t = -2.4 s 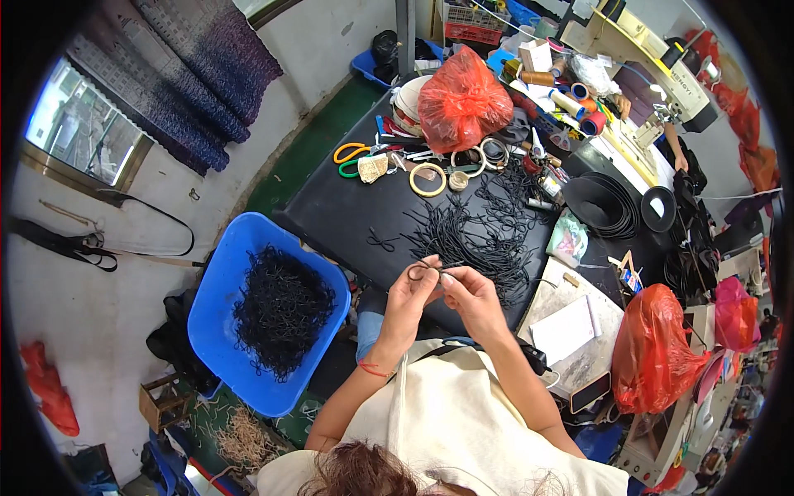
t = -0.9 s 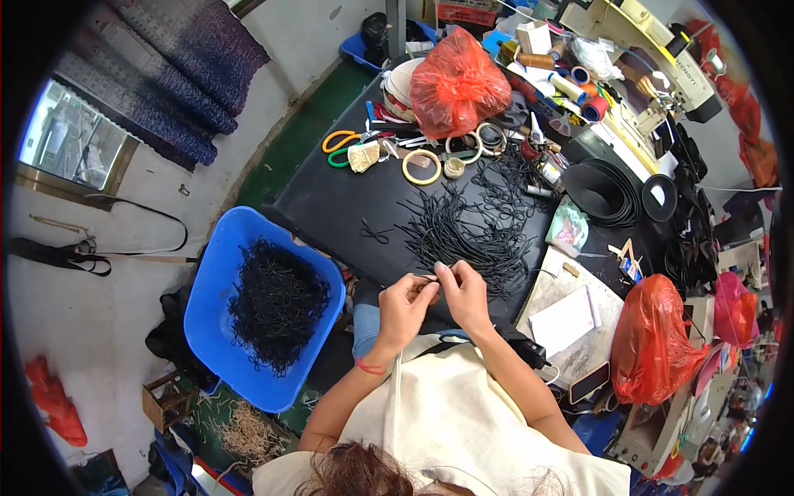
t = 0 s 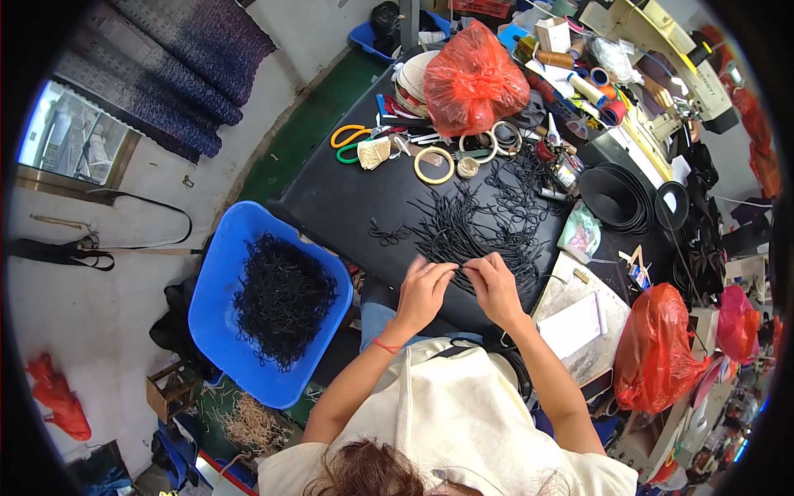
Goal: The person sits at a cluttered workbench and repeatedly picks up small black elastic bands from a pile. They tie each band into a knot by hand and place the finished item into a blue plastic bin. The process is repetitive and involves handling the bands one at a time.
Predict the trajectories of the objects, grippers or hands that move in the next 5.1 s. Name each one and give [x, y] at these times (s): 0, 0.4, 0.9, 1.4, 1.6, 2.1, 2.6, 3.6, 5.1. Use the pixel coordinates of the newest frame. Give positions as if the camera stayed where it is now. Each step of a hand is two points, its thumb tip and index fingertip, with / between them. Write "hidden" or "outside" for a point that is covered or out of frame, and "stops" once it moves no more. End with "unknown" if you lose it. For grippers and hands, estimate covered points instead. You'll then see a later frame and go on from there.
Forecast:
black elastic cord: [459, 267] [464, 272] [442, 273] [444, 277] [443, 278] [441, 277] [441, 278] [448, 302] [436, 288]
left hand: [450, 276]/[453, 263] [443, 291]/[450, 288] [434, 274]/[443, 274] [438, 278]/[446, 281] [432, 282]/[437, 280] [435, 284]/[442, 276] [434, 281]/[438, 274] [447, 308]/[452, 303] [435, 291]/[437, 290]
right hand: [470, 271]/[469, 263] [485, 261]/[487, 254] [450, 284]/[449, 269] [452, 284]/[452, 278] [459, 290]/[458, 284] [457, 292]/[451, 284] [446, 282]/[448, 287] [455, 270]/[457, 281] [451, 293]/[443, 290]

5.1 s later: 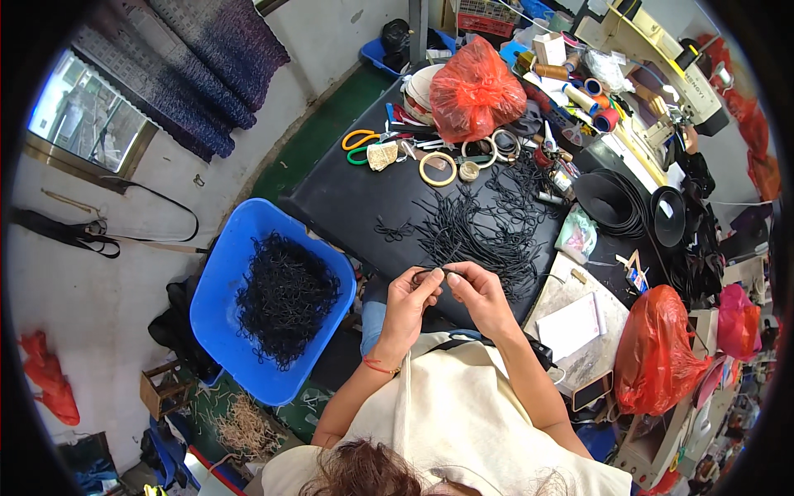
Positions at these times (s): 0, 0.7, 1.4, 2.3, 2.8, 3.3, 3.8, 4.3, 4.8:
black elastic cord: hidden hidden hidden hidden [470, 254] [469, 254] [450, 261] [441, 265] [454, 281]
left hand: [436, 272]/[438, 273] [438, 275]/[448, 278] [431, 264]/[440, 259] [418, 249]/[418, 248] [411, 258]/[409, 249] [456, 267]/[458, 260] [445, 261]/[455, 262] [434, 261]/[440, 263] [442, 288]/[448, 287]
right hand: [451, 275]/[444, 274] [443, 263]/[437, 261] [470, 242]/[452, 251] [455, 251]/[458, 250] [467, 260]/[469, 258] [486, 262]/[484, 254] [459, 263]/[455, 253] [453, 269]/[452, 259] [463, 267]/[461, 260]

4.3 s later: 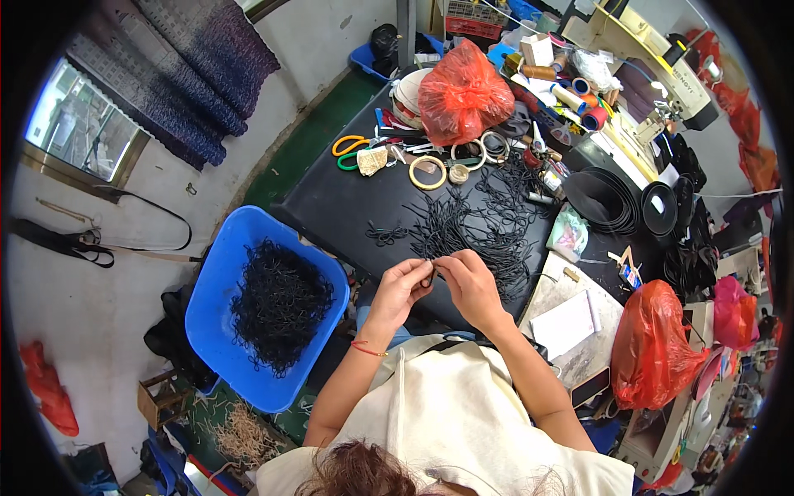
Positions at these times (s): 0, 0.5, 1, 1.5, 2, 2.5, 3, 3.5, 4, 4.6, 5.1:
black elastic cord: [433, 267] [446, 283] [431, 267] [432, 268] [433, 283] [443, 281] [432, 285] [431, 275] [427, 275] [433, 278] [436, 267]
left hand: [426, 263]/[432, 265] [435, 290]/[440, 288] [425, 270]/[430, 262] [428, 273]/[428, 267] [432, 288]/[429, 272] [440, 287]/[440, 279] [439, 290]/[442, 287] [433, 281]/[435, 283] [429, 279]/[431, 284] [434, 285]/[438, 282] [438, 277]/[439, 263]
right hand: [444, 271]/[443, 261] [455, 268]/[452, 262] [439, 283]/[432, 278] [437, 270]/[443, 281] [434, 271]/[436, 273] [455, 247]/[449, 261] [442, 264]/[446, 282] [443, 262]/[441, 274] [439, 280]/[433, 277] [445, 265]/[441, 273] [457, 245]/[450, 258]

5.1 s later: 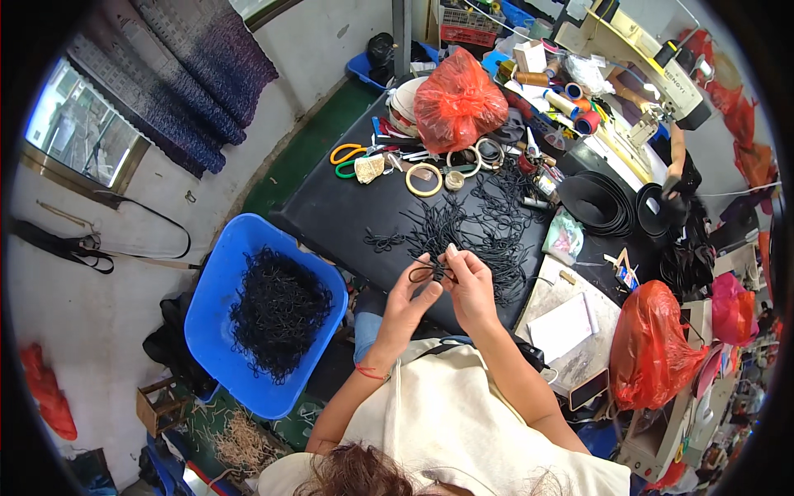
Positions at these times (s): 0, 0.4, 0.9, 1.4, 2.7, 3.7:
black elastic cord: hidden hidden hidden hidden [457, 278] [471, 254]
left hand: [435, 280]/[436, 267] [427, 266]/[440, 269] [431, 276]/[442, 277] [431, 280]/[439, 277] [422, 272]/[422, 262] [443, 266]/[450, 260]
right hand: [453, 249]/[447, 261] [446, 251]/[436, 248] [444, 251]/[433, 259] [443, 268]/[442, 273] [458, 281]/[463, 277] [496, 251]/[497, 245]

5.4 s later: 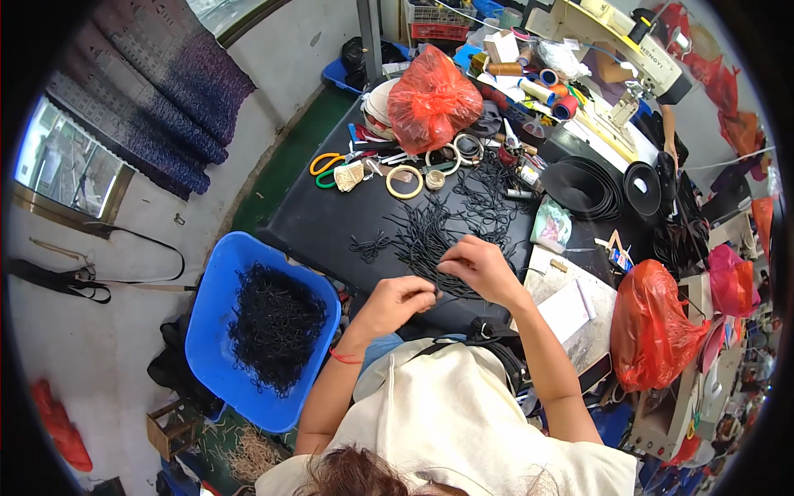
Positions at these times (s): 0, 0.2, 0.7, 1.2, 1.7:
black elastic cord: [439, 283] [430, 267] [423, 274] [417, 272] [415, 275]
left hand: [430, 296]/[435, 291] [419, 276]/[427, 263] [414, 274]/[421, 268] [406, 270]/[412, 266] [410, 280]/[414, 272]
right hand: [451, 265]/[447, 259] [438, 276]/[436, 272] [433, 291]/[426, 279] [436, 290]/[432, 276] [421, 288]/[422, 279]

